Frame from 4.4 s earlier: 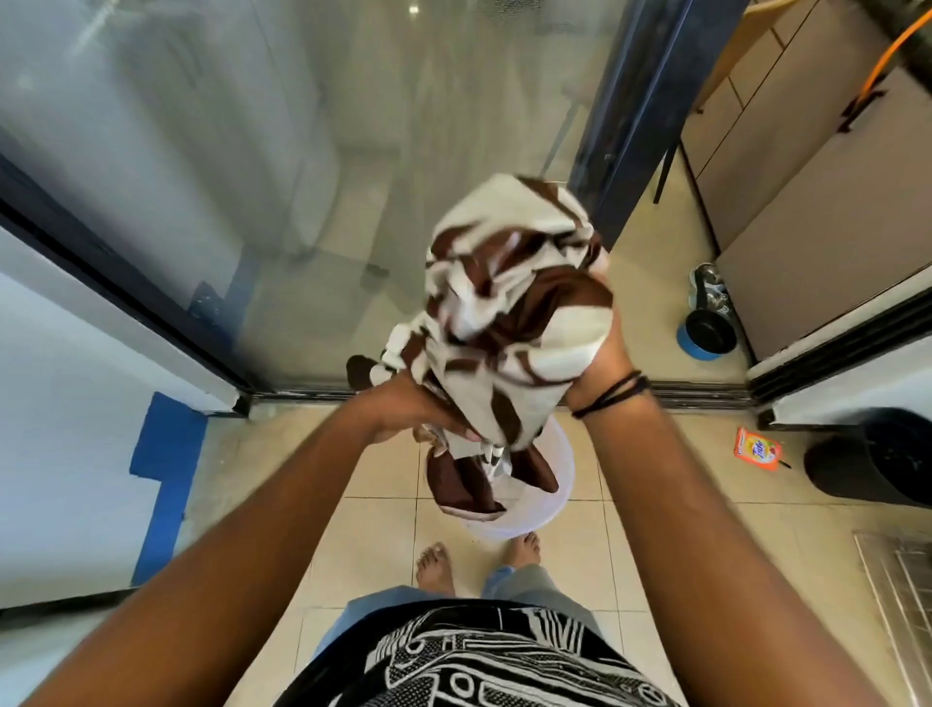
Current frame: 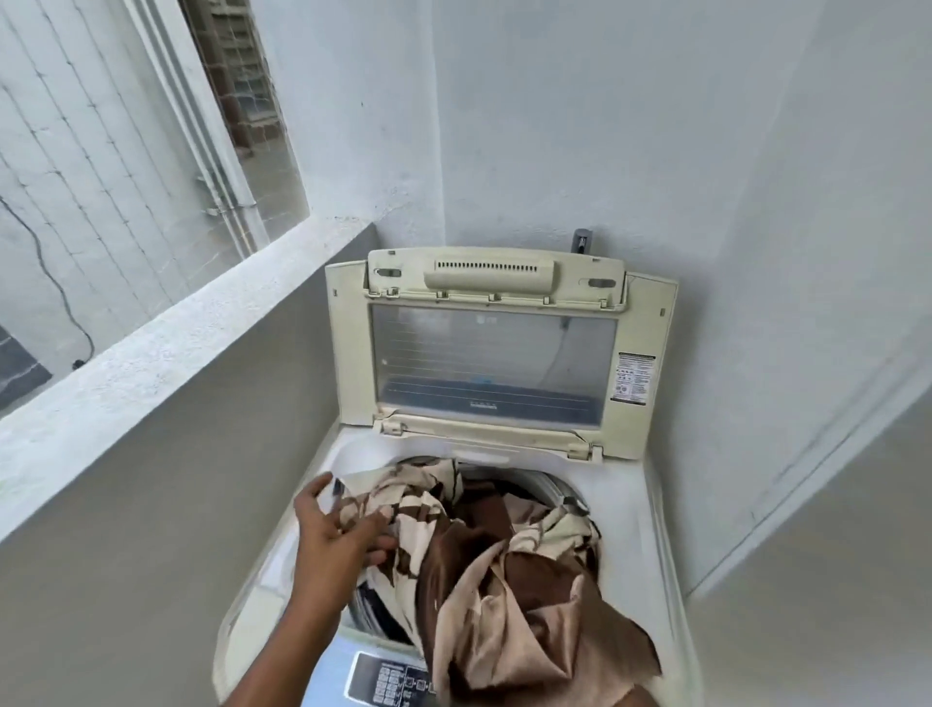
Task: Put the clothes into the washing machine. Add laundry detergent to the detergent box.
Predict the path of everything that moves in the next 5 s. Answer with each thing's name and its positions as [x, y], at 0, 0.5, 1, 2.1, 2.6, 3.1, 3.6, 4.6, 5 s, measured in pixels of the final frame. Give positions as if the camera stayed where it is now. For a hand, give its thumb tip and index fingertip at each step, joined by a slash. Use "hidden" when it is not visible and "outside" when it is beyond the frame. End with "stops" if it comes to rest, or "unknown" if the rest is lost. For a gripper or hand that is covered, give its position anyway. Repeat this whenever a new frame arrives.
brown and cream patterned cloth: [495, 583] [486, 535] [447, 543] [478, 551] [467, 566] [472, 576] [463, 560] [469, 584] [469, 584]
left hand: [383, 516]/[341, 480] [424, 550]/[415, 513] [426, 560]/[411, 488] [442, 563]/[447, 509] [443, 537]/[453, 498] [461, 560]/[464, 498] [424, 558]/[439, 545] [468, 509]/[463, 510] [450, 447]/[460, 456]

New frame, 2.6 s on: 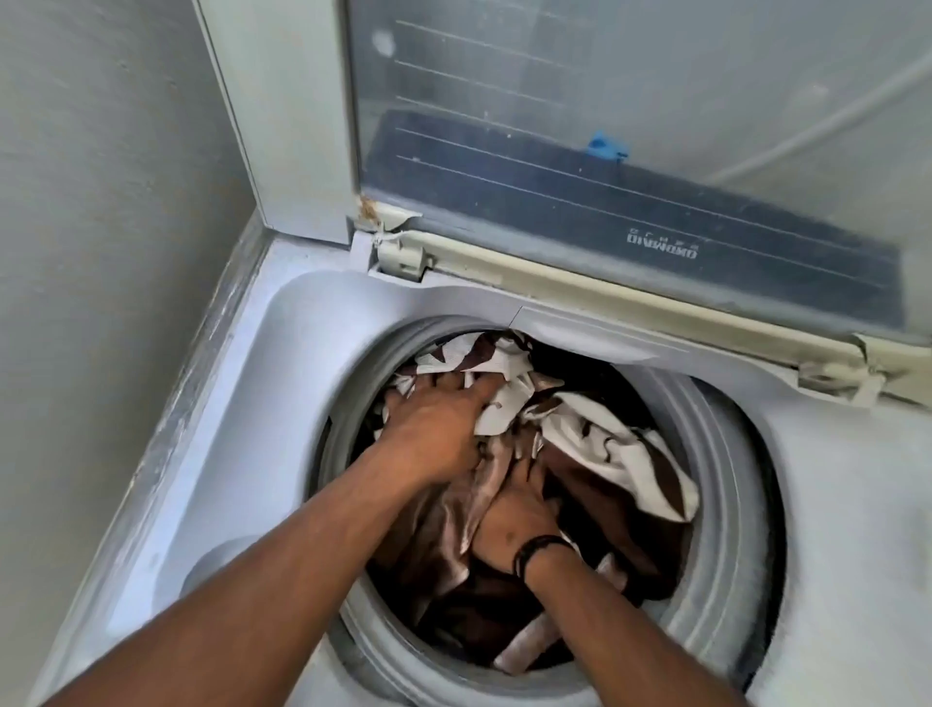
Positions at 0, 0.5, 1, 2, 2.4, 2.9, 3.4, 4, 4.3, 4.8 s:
brown and cream patterned cloth: [517, 488] [517, 491] [511, 477] [521, 522] stops
washing machine detergent drawer: [585, 337] [585, 337] [585, 337] [585, 337] [587, 337] [594, 339] [591, 344] [591, 371] [590, 372] [664, 483]
left hand: [482, 446]/[500, 376] [507, 474]/[511, 365] [450, 477]/[471, 448] [545, 428]/[529, 419] [529, 312]/[541, 326] [555, 315]/[542, 324] [541, 308]/[540, 323] [519, 352]/[532, 346] [505, 345]/[497, 355] outside
right hand: [453, 495]/[490, 423] [535, 526]/[563, 412] [456, 596]/[445, 528] [583, 383]/[585, 396] [652, 343]/[632, 379] [661, 348]/[652, 356] [662, 352]/[666, 354] [646, 398]/[654, 386] [652, 404]/[671, 382] outside

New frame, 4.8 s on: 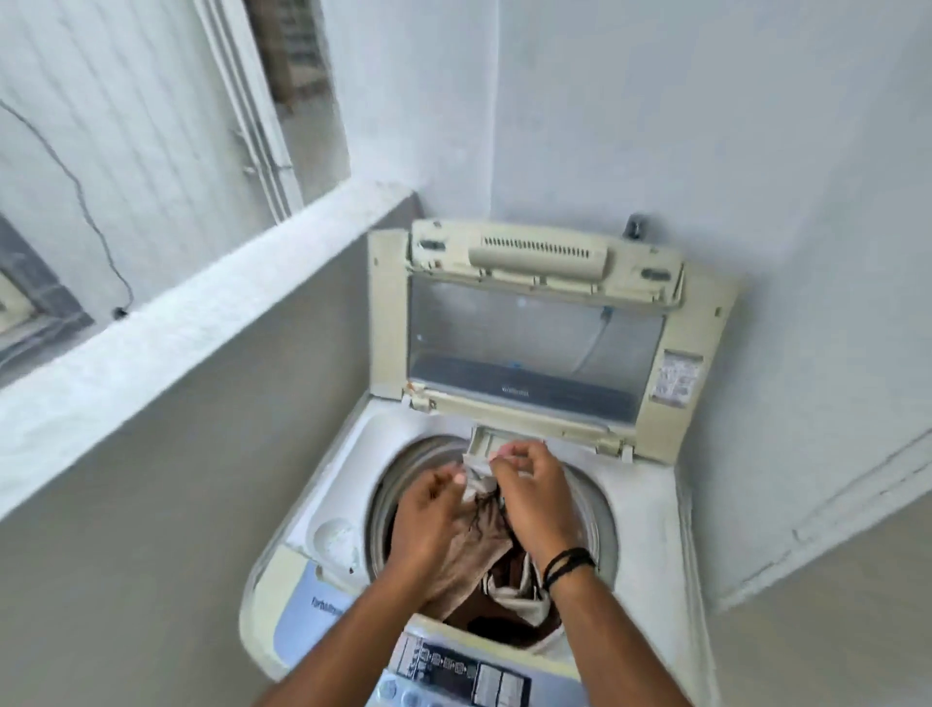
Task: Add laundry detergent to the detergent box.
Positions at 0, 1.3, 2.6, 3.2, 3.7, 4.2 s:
translucent plastic detergent tub: hidden outside [329, 569] [315, 585] [305, 571] [283, 555]
pink plastic spoon: hidden hidden [348, 568] [318, 580] [308, 572] [298, 528]
left hand: [462, 481]/[468, 488] outside [310, 642]/[267, 571] [295, 679]/[252, 586] [293, 669]/[218, 564] [286, 637]/[188, 561]
right hand: [492, 455]/[498, 453] outside [388, 544]/[391, 523] [341, 620]/[306, 601] [338, 593]/[314, 541] [333, 533]/[317, 514]

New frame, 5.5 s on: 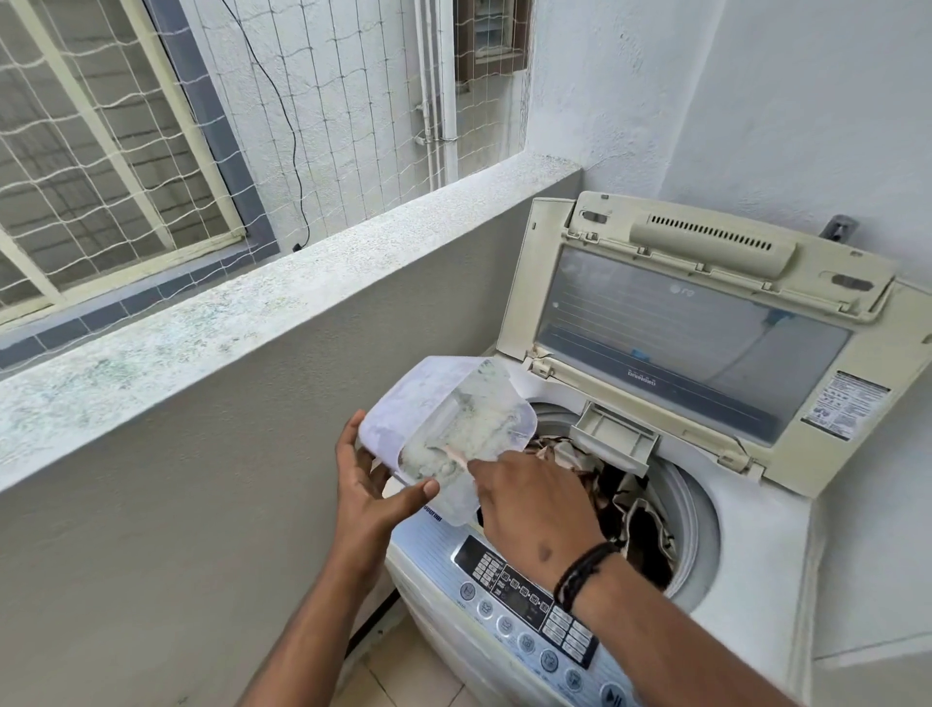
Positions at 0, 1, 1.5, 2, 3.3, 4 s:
translucent plastic detergent tub: [444, 433] [456, 435] [451, 432] [455, 447] [502, 408] [541, 427]
pink plastic spoon: [456, 458] [500, 463] [471, 493] [504, 451] [607, 384] [625, 442]
left hand: [444, 494]/[377, 413] [457, 482]/[385, 410] [442, 485]/[380, 410] [444, 491]/[388, 415] [516, 408]/[461, 408] [529, 448]/[486, 424]
right hand: [483, 473]/[467, 460] [523, 481]/[501, 467] [499, 494]/[477, 481] [525, 460]/[510, 448] [642, 398]/[630, 397] [651, 466]/[636, 446]

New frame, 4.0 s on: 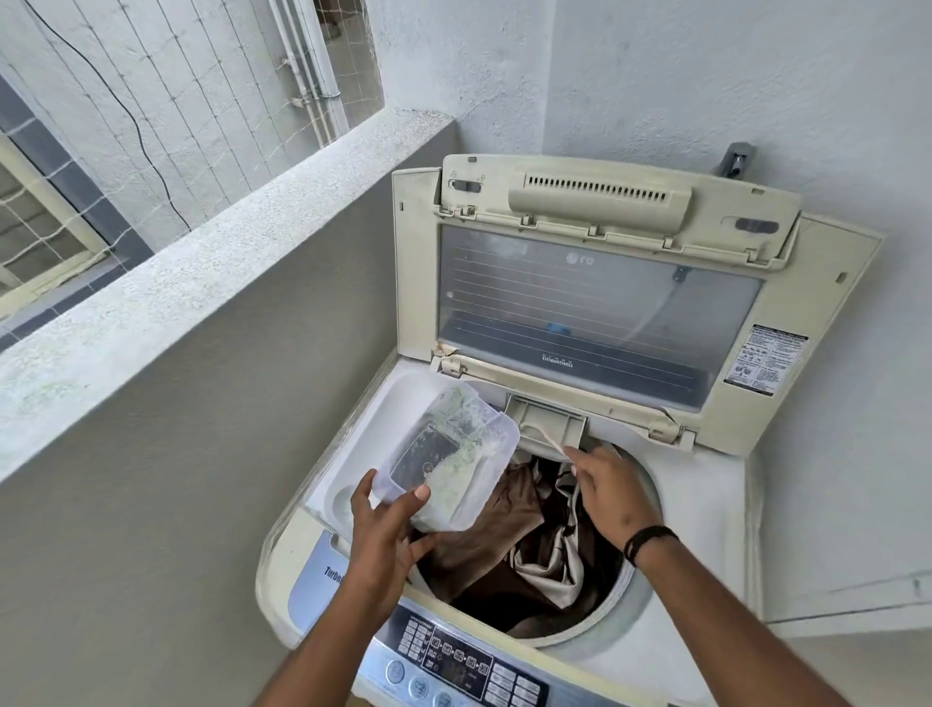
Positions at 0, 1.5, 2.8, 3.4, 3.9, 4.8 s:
translucent plastic detergent tub: [449, 458] [412, 512] [382, 437] [401, 451] [412, 465] [427, 515]
pink plastic spoon: [550, 440] [457, 516] [521, 415] [571, 444] [563, 439] [429, 575]
left hand: [431, 496]/[387, 462] [408, 603]/[331, 481] [377, 476]/[333, 456] [387, 500]/[356, 472] [396, 518]/[356, 477] [416, 597]/[351, 484]
right hand: [581, 464]/[563, 442] [482, 545]/[467, 524] [573, 436]/[554, 425] [591, 460]/[581, 445] [595, 477]/[579, 451] [462, 589]/[439, 566]

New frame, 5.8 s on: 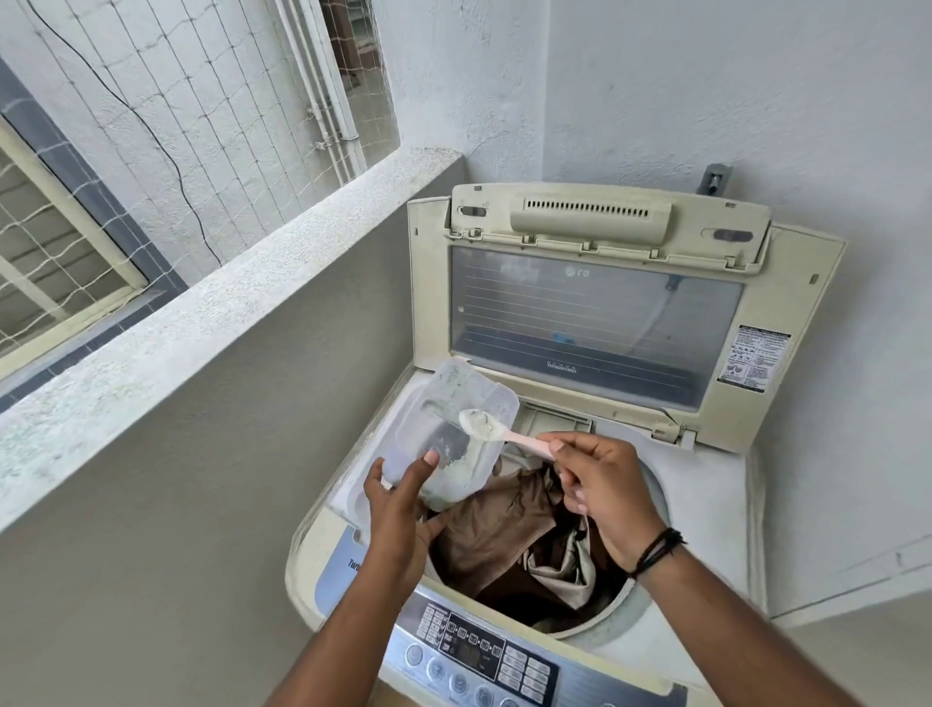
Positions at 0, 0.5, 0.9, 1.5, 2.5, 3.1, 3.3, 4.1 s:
translucent plastic detergent tub: [444, 437] [449, 439] [444, 457] [420, 468] [386, 476] [109, 487] outside outside
pink plastic spoon: [513, 436] [582, 411] [584, 441] [571, 432] [450, 462] [216, 391] outside outside
left hand: [440, 460]/[395, 446] [441, 449]/[421, 458] [428, 493]/[423, 480] [401, 509]/[398, 501] [343, 512]/[341, 492] outside/[84, 481] outside outside
right hand: [554, 448]/[537, 439] [614, 421]/[600, 414] [601, 457]/[587, 438] [602, 479]/[583, 444] [498, 451]/[482, 450] [229, 388]/[216, 379] outside/[64, 435] outside

